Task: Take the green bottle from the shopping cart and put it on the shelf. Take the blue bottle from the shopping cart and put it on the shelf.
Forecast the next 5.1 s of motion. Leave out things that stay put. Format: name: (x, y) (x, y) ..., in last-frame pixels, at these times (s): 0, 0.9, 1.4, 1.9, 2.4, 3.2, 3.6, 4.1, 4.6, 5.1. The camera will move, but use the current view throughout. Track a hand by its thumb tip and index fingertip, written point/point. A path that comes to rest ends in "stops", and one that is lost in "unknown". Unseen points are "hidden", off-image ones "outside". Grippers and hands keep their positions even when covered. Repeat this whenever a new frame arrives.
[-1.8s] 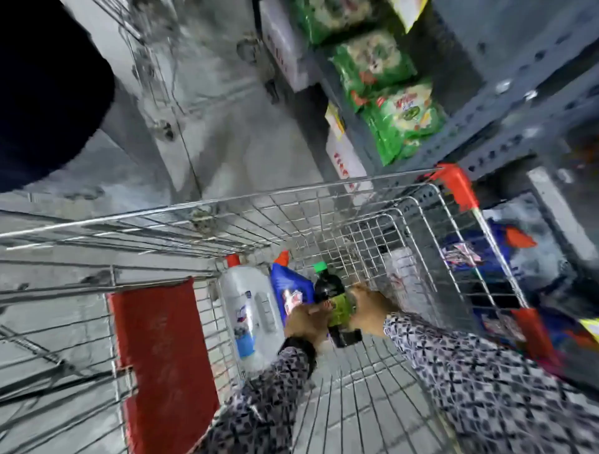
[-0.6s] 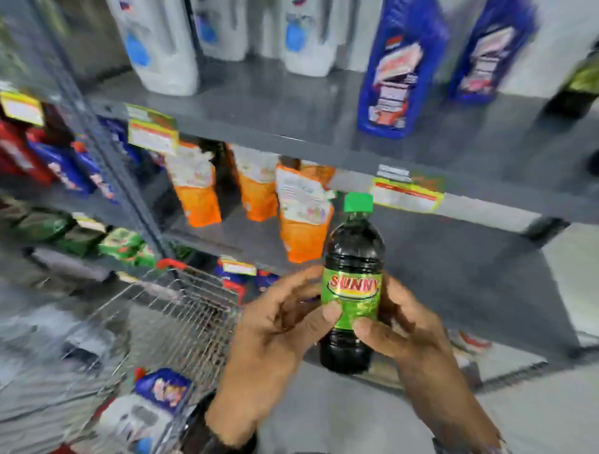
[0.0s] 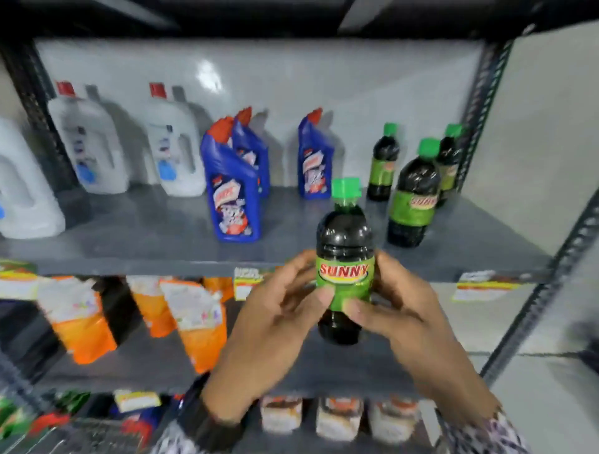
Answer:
dark Sunny bottle with green cap: (344, 264) (492, 190) (485, 196) stops
blue Harpic bottle: hidden hidden hidden hidden hidden outside outside (80, 422) (286, 322) (324, 240)
left hand: (327, 292)/(324, 251) (484, 206)/(495, 171) (480, 212)/(480, 180) (462, 236)/(452, 207) (11, 430)/(16, 413) outside outside outside/(10, 438) (227, 356)/(237, 314) (287, 263)/(296, 227)
right hand: (343, 305)/(346, 251) (495, 220)/(507, 172) (487, 223)/(498, 184) (495, 234)/(520, 211) (69, 402)/(57, 384) outside outside (43, 450)/(51, 420) (280, 366)/(284, 328) (334, 264)/(331, 241)

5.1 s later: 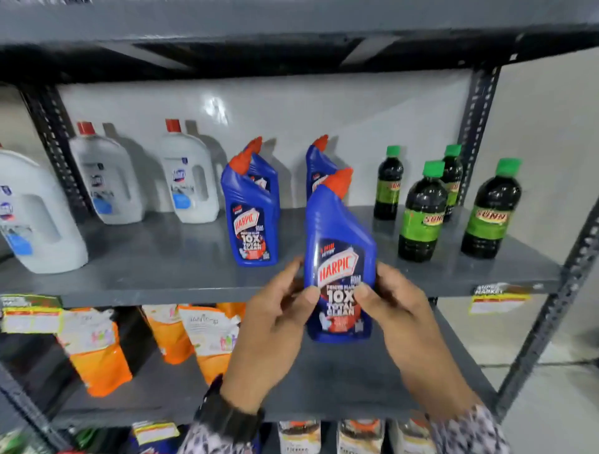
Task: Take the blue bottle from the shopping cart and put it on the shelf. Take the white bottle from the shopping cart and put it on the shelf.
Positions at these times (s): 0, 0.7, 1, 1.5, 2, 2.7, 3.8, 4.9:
blue Harpic bottle: (339, 262) (328, 206) (323, 210) stops
white Domex bottle with red cap: hidden hidden hidden hidden outside outside outside (123, 199)
left hand: (312, 288)/(320, 254) (316, 223)/(317, 202) (287, 257)/(286, 235) outside outside outside outside (109, 237)/(115, 218)
right hand: (356, 287)/(352, 265) (338, 231)/(342, 211) (330, 252)/(339, 231) outside outside outside outside (149, 230)/(156, 215)

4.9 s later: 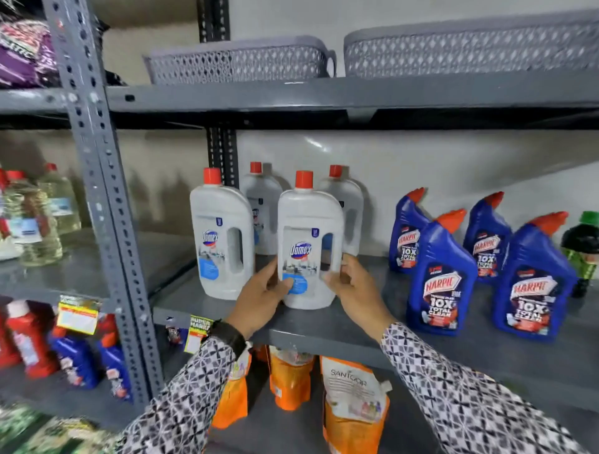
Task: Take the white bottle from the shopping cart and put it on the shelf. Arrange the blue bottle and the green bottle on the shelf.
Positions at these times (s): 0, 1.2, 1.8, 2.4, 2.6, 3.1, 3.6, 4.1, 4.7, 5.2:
blue Harpic bottle: (533, 281) (533, 281) (533, 281) (533, 281) (529, 278) (549, 290) stops
left hand: (290, 279)/(292, 259) (286, 289)/(277, 264) (423, 316)/(415, 285) (552, 331)/(534, 294) (528, 305)/(512, 276) (540, 337)/(520, 303) (542, 338)/(517, 304) outside outside outside
right hand: (324, 277)/(326, 261) (364, 322)/(374, 286) (454, 323)/(457, 301) (549, 325)/(580, 292) (546, 324)/(547, 296) (565, 348)/(570, 310) (562, 345)/(566, 308) outside outside outside

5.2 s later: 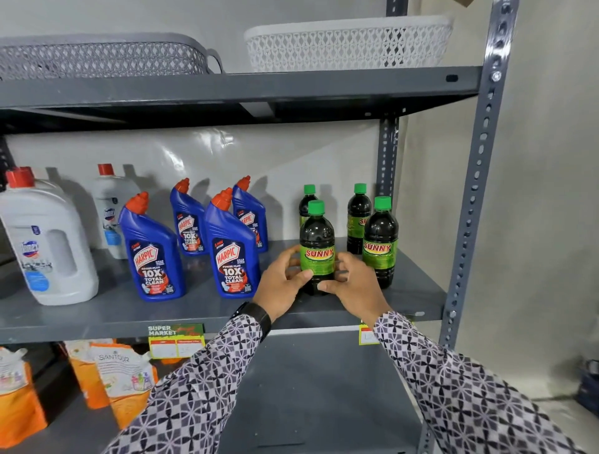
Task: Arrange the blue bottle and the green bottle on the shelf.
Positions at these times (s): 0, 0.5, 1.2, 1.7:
left hand: (310, 274)/(302, 247) (371, 277)/(367, 250) (375, 273)/(374, 252) (372, 272)/(371, 247)
right hand: (319, 287)/(328, 260) (374, 277)/(395, 247) (376, 288)/(384, 248) (378, 288)/(392, 250)

